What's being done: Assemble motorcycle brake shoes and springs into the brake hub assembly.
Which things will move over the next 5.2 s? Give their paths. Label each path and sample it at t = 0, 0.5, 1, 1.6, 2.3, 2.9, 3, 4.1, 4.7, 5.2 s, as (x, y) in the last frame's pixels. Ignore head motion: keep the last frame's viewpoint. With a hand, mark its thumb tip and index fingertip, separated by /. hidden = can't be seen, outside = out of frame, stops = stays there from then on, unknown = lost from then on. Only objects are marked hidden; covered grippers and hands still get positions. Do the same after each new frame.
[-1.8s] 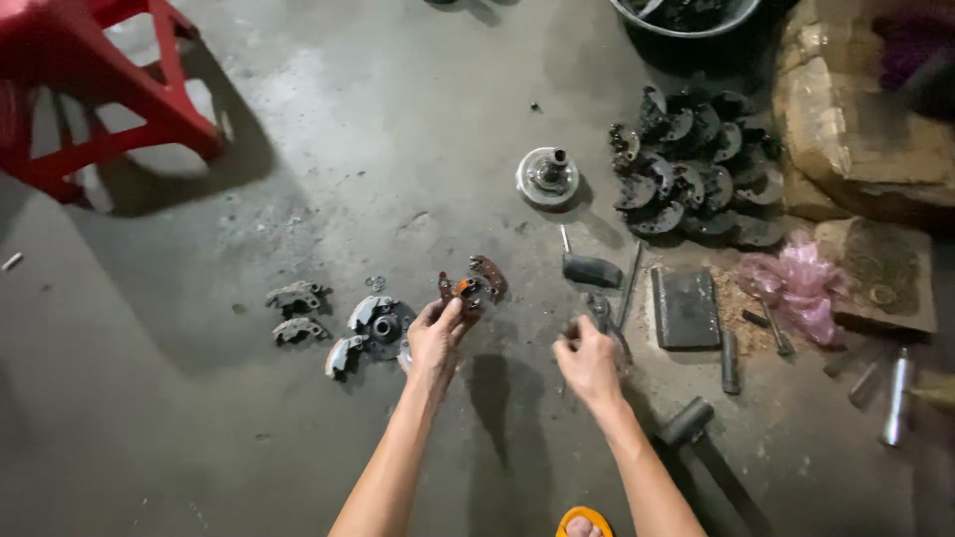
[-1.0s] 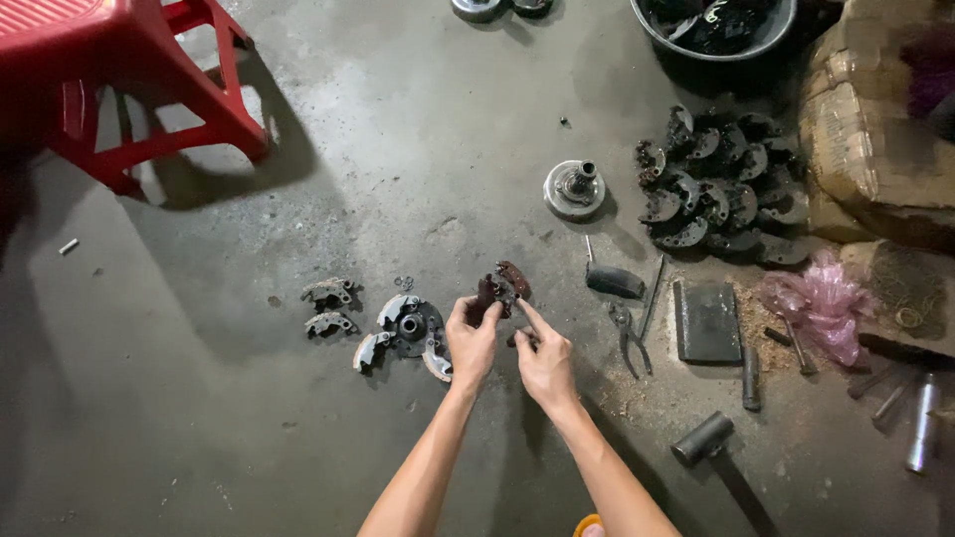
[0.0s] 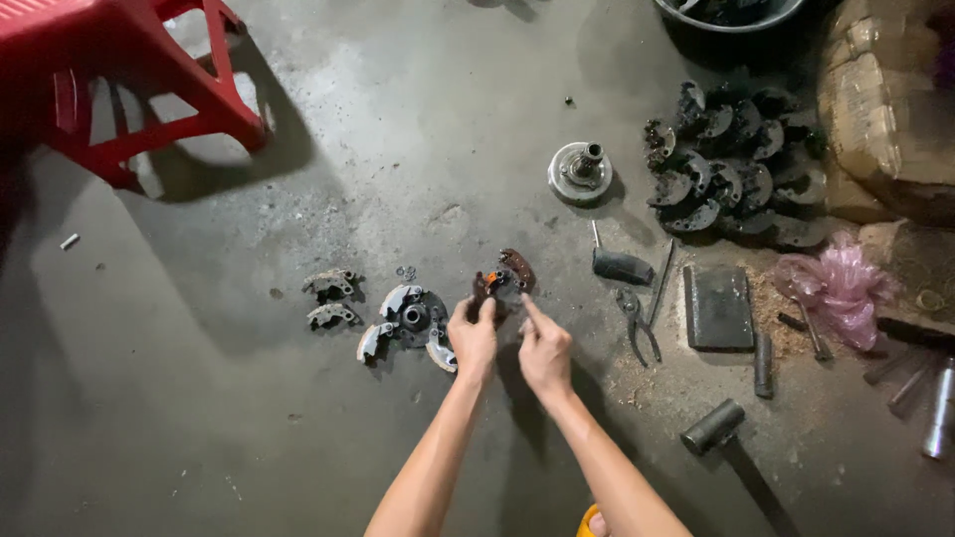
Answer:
rusty brown brake shoe: (483, 298) (470, 294) (493, 301) (516, 342) (505, 345) stops
brown and orange brake shoe: (492, 279) (492, 279) (492, 279) (492, 279) (474, 277) (485, 305) (480, 302) (491, 289) (475, 294) (475, 292)
thin metal pick: (522, 310) (577, 305) (517, 310) (547, 317) (516, 294) (594, 318) (596, 329) (550, 309) (525, 306) (506, 301)
left hand: (490, 302)/(478, 299) (478, 297)/(467, 281) (500, 310)/(493, 290) (506, 347)/(507, 332) (485, 285)/(480, 271) (496, 326)/(492, 299) (491, 318)/(481, 300) (502, 297)/(488, 291) (483, 286)/(473, 293) (487, 289)/(473, 294)
right hand: (530, 325)/(521, 295) (565, 307)/(558, 298) (526, 314)/(521, 313) (546, 326)/(556, 324) (526, 299)/(519, 293) (496, 332)/(523, 332) (505, 323)/(522, 324) (514, 315)/(514, 311) (520, 312)/(513, 293) (512, 315)/(507, 286)

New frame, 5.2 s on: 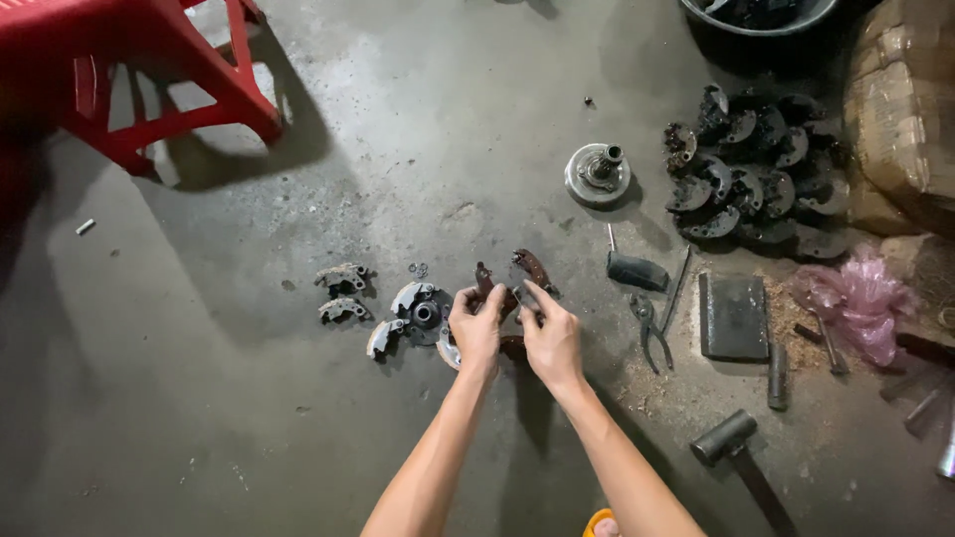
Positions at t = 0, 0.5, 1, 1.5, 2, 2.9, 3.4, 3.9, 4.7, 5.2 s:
reddish brown brake shoe: (533, 268) (533, 268) (533, 268) (533, 268) (533, 268) (533, 268) (533, 268) (533, 268) (497, 291) (510, 317)
thin metal pick: (521, 300) (523, 315) (525, 314) (522, 311) (524, 313) hidden hidden (641, 483) outside (575, 526)
left hand: (502, 287)/(487, 291) (505, 290)/(487, 291) (510, 292)/(493, 293) (504, 293)/(490, 298) (514, 296)/(497, 295) (510, 294)/(502, 296) (500, 298)/(503, 281) (528, 302)/(542, 268) (512, 291)/(502, 278) (528, 314)/(511, 304)
right hand: (526, 315)/(523, 285) (525, 324)/(523, 298) (528, 323)/(525, 298) (526, 327)/(527, 296) (530, 324)/(530, 297) (542, 314)/(537, 296) (567, 427)/(568, 408) (566, 488)/(568, 475) outside (593, 360)/(605, 358)

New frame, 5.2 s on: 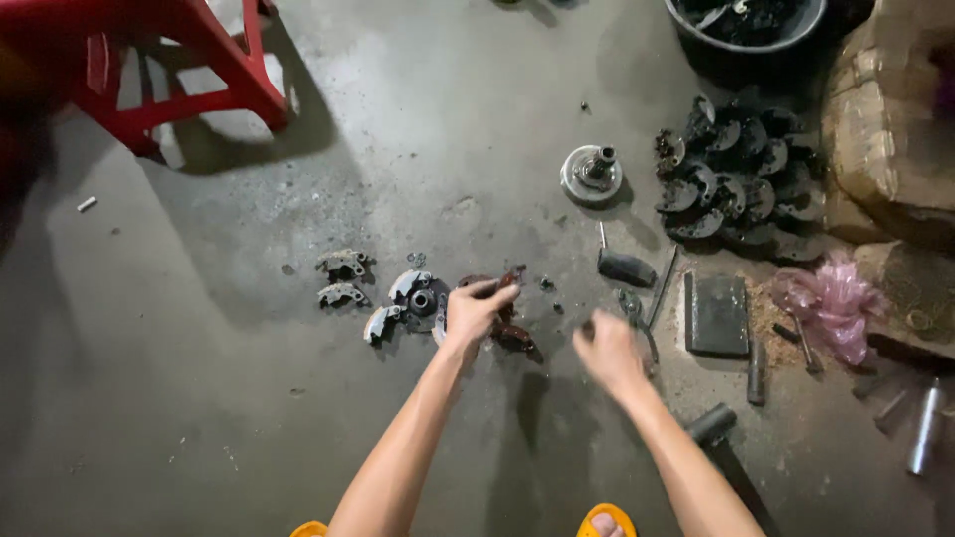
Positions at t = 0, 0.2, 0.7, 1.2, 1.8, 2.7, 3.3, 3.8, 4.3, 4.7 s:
reddish brown brake shoe: (504, 285) (503, 288) (524, 278) (521, 279) (506, 280) (508, 276) (514, 281) (516, 290) (496, 272) (512, 281)
thin metal pick: (556, 502) (558, 462) (563, 355) (551, 355) (540, 302) (534, 299) (529, 303) (556, 291) (581, 281) (535, 293)
left hand: (517, 294)/(501, 286) (508, 288)/(496, 288) (520, 289)/(514, 279) (526, 294)/(515, 281) (513, 281)/(495, 283) (523, 281)/(505, 269) (508, 278)/(507, 275) (509, 276)/(504, 278) (506, 281)/(500, 262) (517, 286)/(516, 266)
right hand: (576, 344)/(588, 342) (565, 318)/(583, 306) (539, 307)/(538, 303) (535, 311)/(536, 304) (549, 304)/(542, 294) (541, 311)/(542, 278) (533, 311)/(534, 281) (548, 297)/(546, 280) (584, 291)/(584, 284) (548, 293)/(546, 288)

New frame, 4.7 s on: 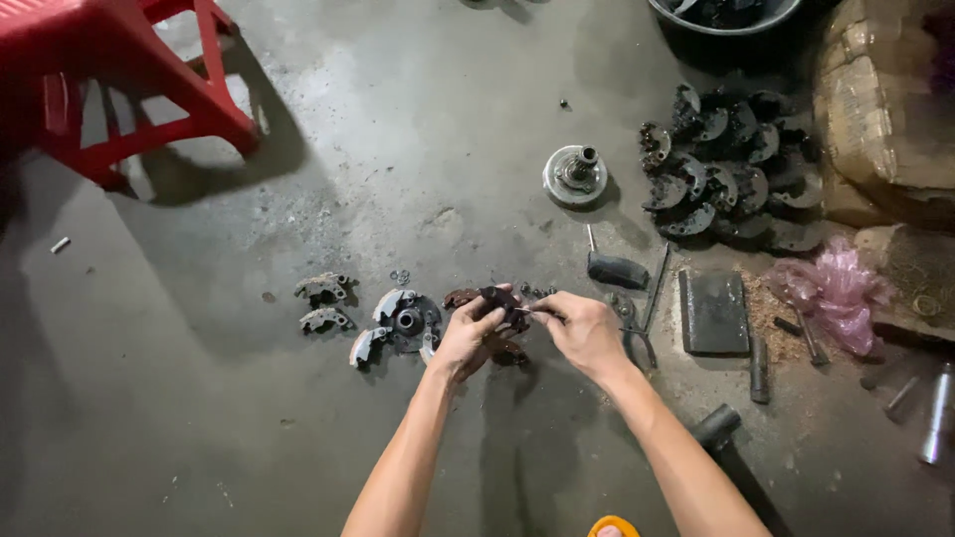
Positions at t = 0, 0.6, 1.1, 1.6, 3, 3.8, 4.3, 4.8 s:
rusty brown brake shoe: (510, 354) (510, 354) (502, 323) hidden (620, 231) hidden hidden hidden
brown and orange brake shoe: (460, 297) (460, 297) (460, 297) hidden (629, 212) hidden hidden hidden
reddish brown brake shoe: (501, 304) (476, 299) (472, 298) hidden (618, 234) hidden hidden hidden
thin metal pick: (528, 310) (584, 347) (621, 372) stops
left hand: (508, 307)/(506, 285) (468, 302)/(474, 285) (443, 300)/(444, 265) (411, 295)/(413, 268) (474, 286)/(473, 239) (469, 288)/(472, 241) (460, 272)/(455, 239) (391, 292)/(386, 284)
right hand: (539, 315)/(537, 309) (581, 322)/(583, 314) (498, 339)/(499, 317) (467, 301)/(462, 295) (614, 255)/(605, 235) (690, 83)/(687, 87) (631, 91)/(641, 79) (494, 398)/(489, 383)

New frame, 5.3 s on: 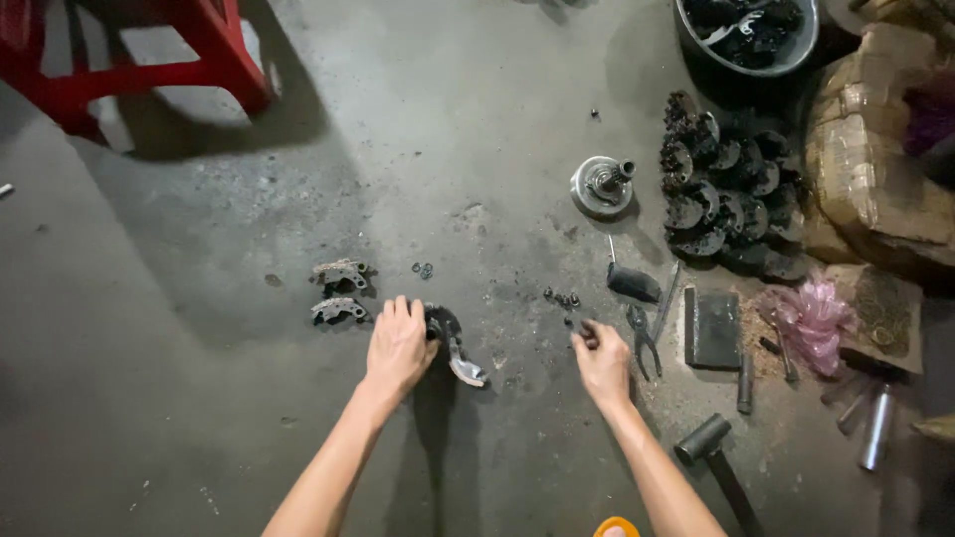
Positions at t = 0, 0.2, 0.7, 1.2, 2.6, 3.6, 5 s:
left hand: (434, 347)/(414, 310) (439, 359)/(410, 325) (435, 361)/(411, 322) (435, 362)/(410, 322) (435, 359)/(418, 323) (443, 377)/(417, 316) (443, 377)/(418, 312)
right hand: (572, 339)/(581, 330) (565, 322)/(569, 319) (467, 335)/(464, 321) (448, 339)/(451, 331) (467, 336)/(452, 320) (492, 332)/(489, 318) (479, 332)/(477, 317)

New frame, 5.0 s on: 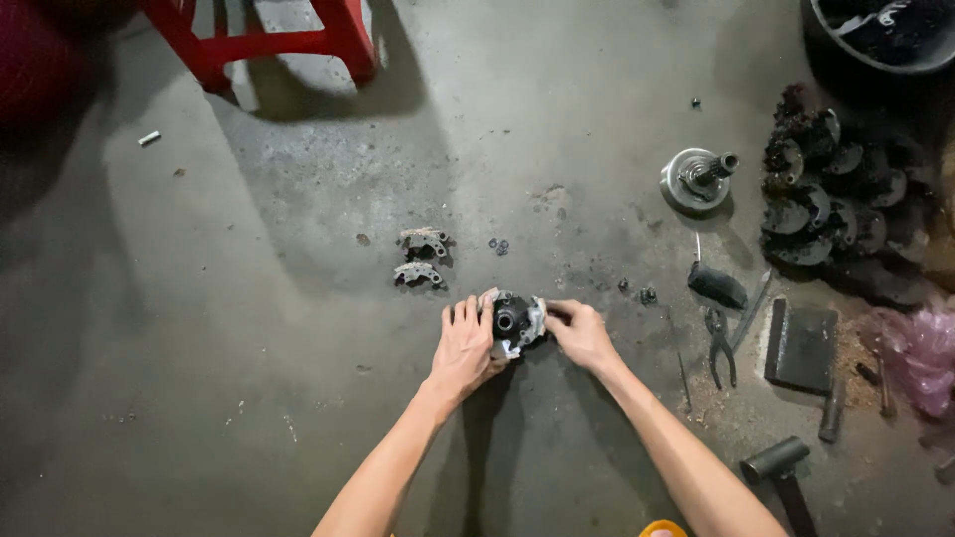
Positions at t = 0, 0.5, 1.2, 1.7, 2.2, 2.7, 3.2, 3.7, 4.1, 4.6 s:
hub plate with silver shoes: (509, 322) (509, 318) (527, 321) (539, 311) (525, 307) stops
left hand: (502, 363)/(486, 295) (503, 363)/(489, 297) (499, 367)/(538, 304) (514, 346)/(547, 290) (495, 285)/(504, 253) (485, 245)/(483, 245) (484, 248)/(490, 241) (488, 255)/(494, 248) (502, 325)/(506, 322) (508, 324)/(505, 318)
right hand: (545, 323)/(544, 308) (534, 313)/(531, 305) (638, 344)/(634, 329) (673, 331)/(667, 322) (574, 278)/(566, 264) (519, 235)/(507, 231) (531, 248)/(542, 244) (531, 283)/(529, 278) (530, 283)/(535, 281) (517, 256)/(517, 252)

